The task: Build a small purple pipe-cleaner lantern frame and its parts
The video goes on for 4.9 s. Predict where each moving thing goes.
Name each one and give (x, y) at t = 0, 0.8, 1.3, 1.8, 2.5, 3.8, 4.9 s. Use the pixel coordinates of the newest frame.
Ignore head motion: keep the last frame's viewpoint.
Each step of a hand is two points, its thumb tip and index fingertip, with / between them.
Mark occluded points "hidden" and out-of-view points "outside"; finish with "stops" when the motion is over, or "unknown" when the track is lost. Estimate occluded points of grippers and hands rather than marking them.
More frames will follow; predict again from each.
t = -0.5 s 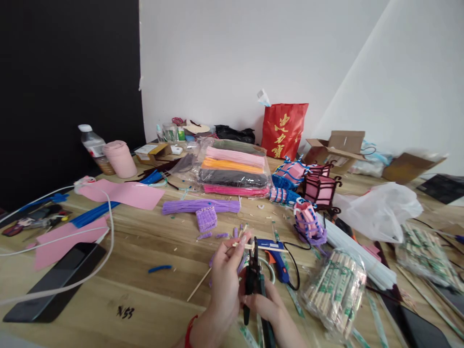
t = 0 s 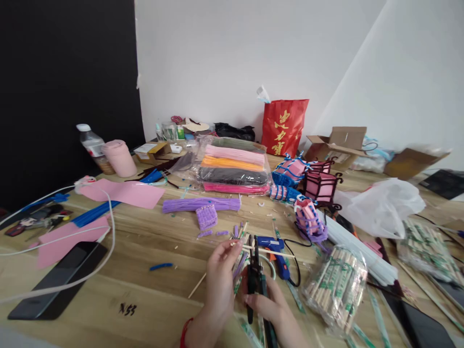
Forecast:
wooden chopstick: (264, 250) (263, 254) (266, 257) (267, 262) (265, 263) (264, 255) (264, 256)
left hand: (240, 245)/(238, 244) (242, 245)/(243, 253) (246, 247)/(243, 259) (246, 251)/(242, 265) (241, 245)/(238, 262) (238, 249)/(236, 268) (240, 253)/(239, 271)
right hand: (248, 296)/(241, 280) (241, 294)/(243, 286) (249, 298)/(251, 293) (255, 307)/(251, 296) (251, 305)/(245, 290) (236, 298)/(235, 282) (236, 282)/(235, 276)

